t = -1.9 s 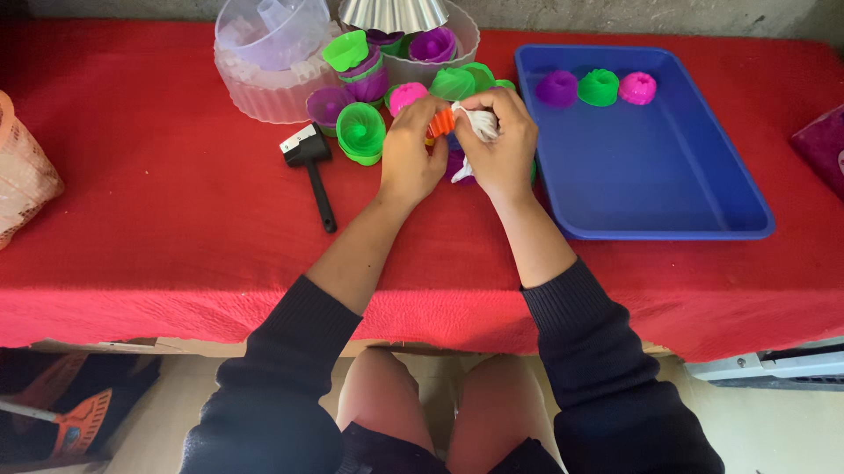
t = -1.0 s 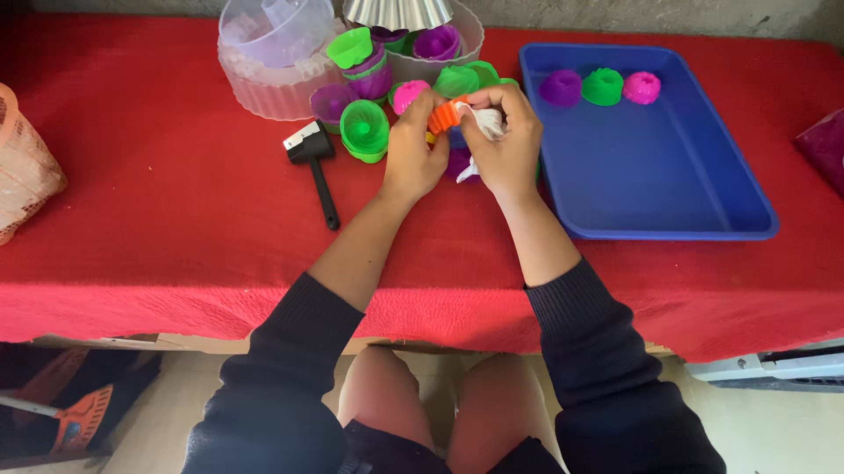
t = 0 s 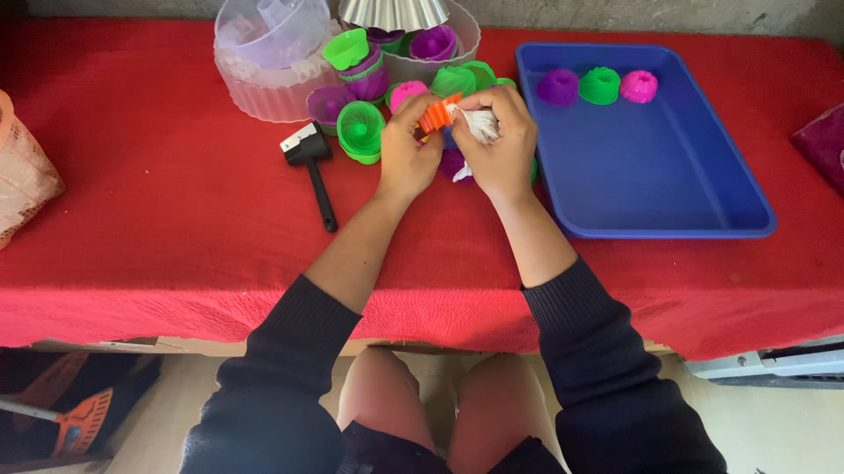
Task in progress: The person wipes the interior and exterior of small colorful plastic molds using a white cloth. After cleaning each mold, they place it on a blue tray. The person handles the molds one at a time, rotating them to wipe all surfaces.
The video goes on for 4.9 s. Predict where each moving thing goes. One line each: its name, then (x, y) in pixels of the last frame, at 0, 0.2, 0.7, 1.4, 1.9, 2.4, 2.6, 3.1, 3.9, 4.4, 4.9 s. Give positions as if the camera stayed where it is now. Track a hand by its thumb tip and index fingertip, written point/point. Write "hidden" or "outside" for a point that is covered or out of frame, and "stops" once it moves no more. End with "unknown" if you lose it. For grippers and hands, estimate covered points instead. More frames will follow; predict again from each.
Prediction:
left hand: (435, 130)/(449, 112) (433, 138)/(453, 111) (446, 118)/(444, 112) (455, 123)/(442, 108) (457, 128)/(453, 96) (445, 123)/(442, 107) (443, 128)/(443, 110) (454, 129)/(445, 111) (454, 127)/(442, 114) (450, 131)/(444, 118) (442, 129)/(437, 104)
right hand: (459, 110)/(465, 109) (463, 108)/(468, 107) (462, 107)/(470, 105) (490, 85)/(494, 84) (463, 100)/(465, 100) (461, 109)/(463, 103) (456, 113)/(458, 107) (471, 97)/(478, 97) (472, 97)/(478, 96) (467, 105)/(473, 102) (474, 92)/(478, 95)

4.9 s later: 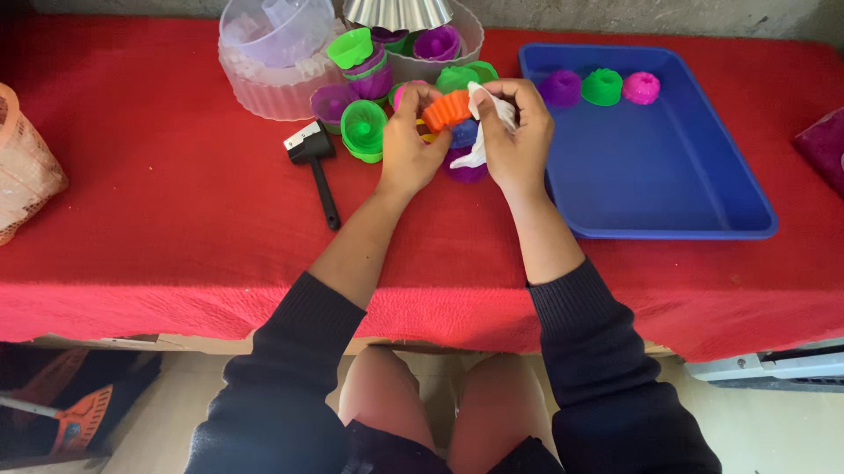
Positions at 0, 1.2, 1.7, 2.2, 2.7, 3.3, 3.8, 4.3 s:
orange fluted plastic mold: (447, 109) (442, 115) (446, 113) (425, 95) (441, 92) (439, 85) (427, 82) (434, 85)
white cloth: (487, 121) (481, 127) (482, 128) (484, 128) (485, 129) (479, 131) (479, 128) (473, 133)
left hand: (446, 129)/(441, 103) (439, 131)/(441, 120) (443, 128)/(445, 117) (431, 107)/(420, 85) (435, 111)/(441, 92) (439, 98)/(446, 96) (418, 106)/(419, 94) (430, 100)/(437, 105)
right hand: (478, 92)/(482, 95) (462, 111)/(466, 109) (473, 100)/(475, 99) (471, 94)/(475, 95) (458, 106)/(462, 104) (460, 104)/(459, 102) (475, 94)/(473, 88) (457, 104)/(457, 100)

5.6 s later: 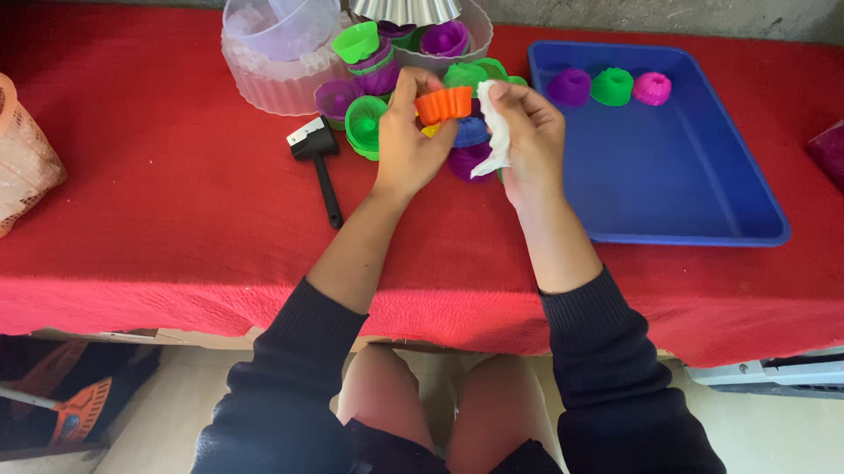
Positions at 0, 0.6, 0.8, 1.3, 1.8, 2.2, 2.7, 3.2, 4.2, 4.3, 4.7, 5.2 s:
orange fluted plastic mold: (444, 104) (445, 106) (452, 97) (459, 98) (456, 93) (465, 112) (458, 94) (466, 105) (459, 107) (460, 109) (457, 99) (455, 99)
left hand: (445, 121)/(439, 94) (461, 118)/(451, 106) (449, 118)/(449, 97) (451, 128)/(467, 115) (450, 117)/(454, 95) (456, 136)/(470, 117) (450, 118)/(454, 101) (451, 131)/(464, 108) (456, 125)/(464, 101) (460, 127)/(464, 105) (454, 117)/(456, 101) (458, 119)/(459, 101)
right hand: (495, 91)/(491, 93) (469, 107)/(470, 99) (478, 102)/(476, 97) (481, 97)/(486, 96) (477, 102)/(478, 104) (487, 92)/(492, 91) (479, 101)/(482, 99) (507, 87)/(512, 81) (474, 103)/(473, 96) (473, 102)/(473, 95) (472, 107)/(471, 97) (464, 107)/(464, 97)

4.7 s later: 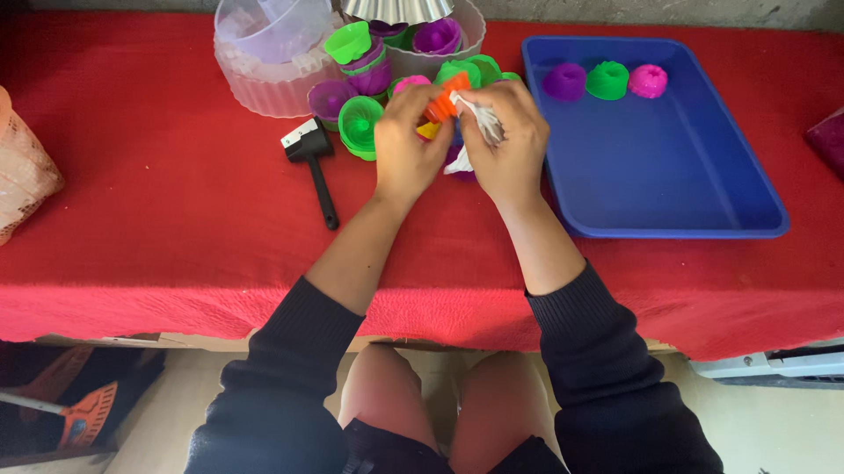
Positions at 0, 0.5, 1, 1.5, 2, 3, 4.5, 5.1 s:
orange fluted plastic mold: (448, 97) (446, 97) (443, 102) (440, 98) (435, 100) (425, 87) (438, 96) (445, 90)
white cloth: (481, 122) (473, 125) (473, 128) (470, 132) (480, 126) (458, 153) (465, 133) (477, 117)
left hand: (446, 116)/(447, 99) (450, 118)/(450, 99) (445, 120)/(446, 108) (447, 118)/(442, 103) (440, 118)/(439, 95) (437, 104)/(428, 96) (443, 113)/(436, 100) (429, 93)/(425, 93)
right hand: (462, 105)/(460, 95) (454, 105)/(453, 95) (455, 112)/(454, 102) (452, 115)/(453, 105) (470, 102)/(471, 97) (443, 129)/(451, 123) (464, 115)/(455, 107) (492, 88)/(487, 68)

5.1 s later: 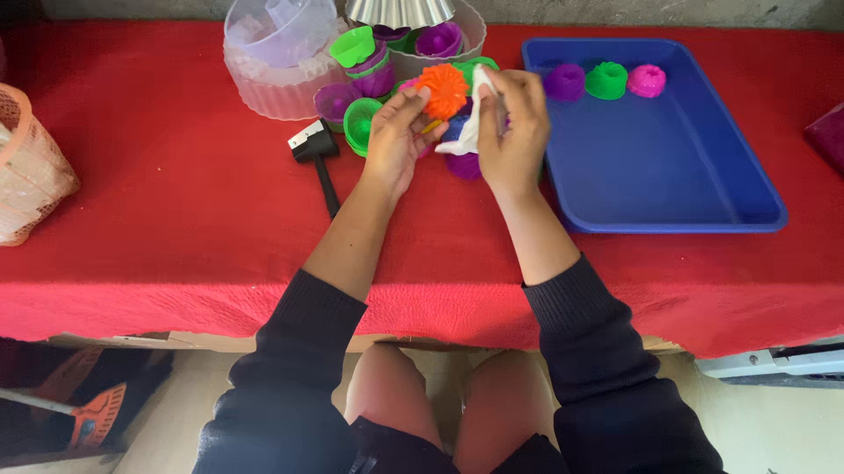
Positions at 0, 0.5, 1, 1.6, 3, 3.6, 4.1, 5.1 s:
orange fluted plastic mold: (443, 91) (441, 99) (435, 96) (440, 93) (450, 95) (458, 106) (465, 111) (446, 100)
white cloth: (473, 116) (456, 146) (454, 137) (456, 140) (466, 125) (463, 153) (468, 153) (474, 125)
left hand: (427, 94)/(424, 94) (430, 93)/(427, 103) (418, 91)/(418, 88) (419, 89)/(416, 88) (454, 110)/(452, 73) (467, 131)/(461, 75) (475, 139)/(474, 81) (452, 102)/(450, 84)
right hand: (488, 88)/(483, 68) (468, 109)/(446, 94) (461, 106)/(447, 95) (478, 102)/(462, 72) (471, 97)/(466, 86) (457, 120)/(457, 112) (467, 115)/(465, 112) (441, 127)/(449, 112)

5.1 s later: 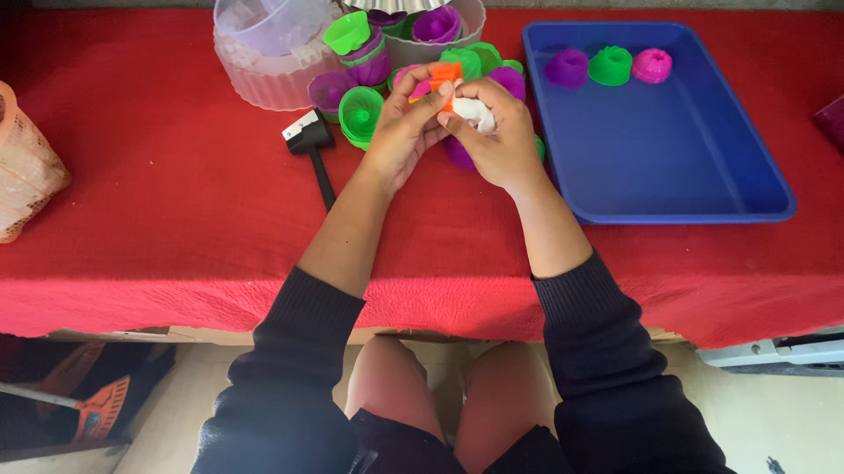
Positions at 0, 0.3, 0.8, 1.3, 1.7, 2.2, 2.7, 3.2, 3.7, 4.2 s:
white cloth: (473, 113) (477, 105) (475, 95) (480, 103) (485, 91) (480, 105) stops
left hand: (450, 89)/(448, 70) (442, 84)/(443, 67) (449, 98)/(441, 55) (446, 91)/(445, 57) (441, 87)/(435, 52) (455, 106)/(446, 64) (455, 108)/(446, 69) (463, 113)/(460, 80) (456, 118)/(458, 82) (452, 122)/(457, 72)
right hand: (439, 115)/(447, 99) (448, 113)/(459, 97) (461, 100)/(456, 90) (444, 110)/(460, 107) (448, 102)/(470, 93) (447, 111)/(454, 103) (447, 118)/(470, 110) (453, 113)/(457, 106) (453, 113)/(470, 117) (454, 109)/(457, 106)

